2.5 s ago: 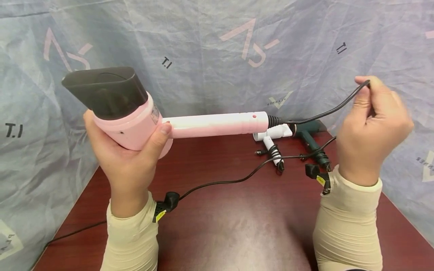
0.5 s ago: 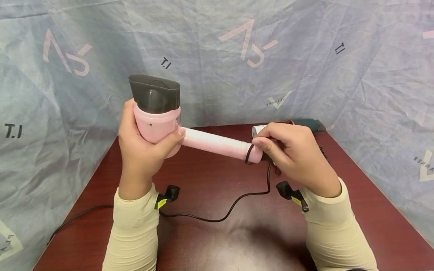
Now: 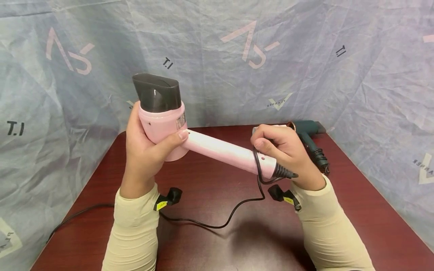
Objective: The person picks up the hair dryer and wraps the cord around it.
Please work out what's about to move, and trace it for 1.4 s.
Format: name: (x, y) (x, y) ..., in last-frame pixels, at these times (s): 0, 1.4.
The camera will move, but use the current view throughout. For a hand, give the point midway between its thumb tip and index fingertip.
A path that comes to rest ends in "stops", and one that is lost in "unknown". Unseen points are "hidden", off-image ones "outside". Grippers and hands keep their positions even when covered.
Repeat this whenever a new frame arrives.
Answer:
pink hair dryer with black cord: (182, 135) (149, 114)
left hand: (175, 117) (140, 99)
right hand: (257, 147) (231, 181)

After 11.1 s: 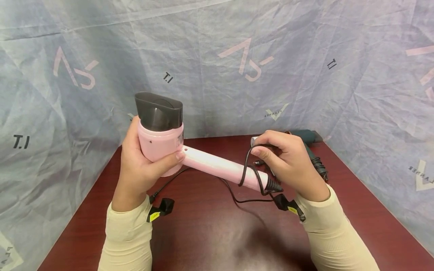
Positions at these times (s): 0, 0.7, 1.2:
pink hair dryer with black cord: (180, 149) (168, 138) (166, 133)
left hand: (172, 136) (158, 124) (156, 120)
right hand: (253, 152) (235, 162) (223, 169)

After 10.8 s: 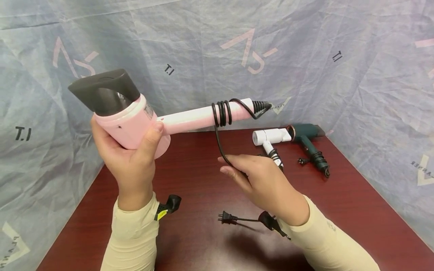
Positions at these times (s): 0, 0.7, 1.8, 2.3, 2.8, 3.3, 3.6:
pink hair dryer with black cord: (149, 123) (180, 131) (181, 147) (167, 133) (151, 124) (151, 122) (166, 126)
left hand: (140, 112) (166, 116) (171, 131) (156, 118) (140, 111) (139, 111) (151, 113)
right hand: (221, 168) (244, 164) (244, 154) (228, 162) (222, 173) (222, 183) (230, 185)

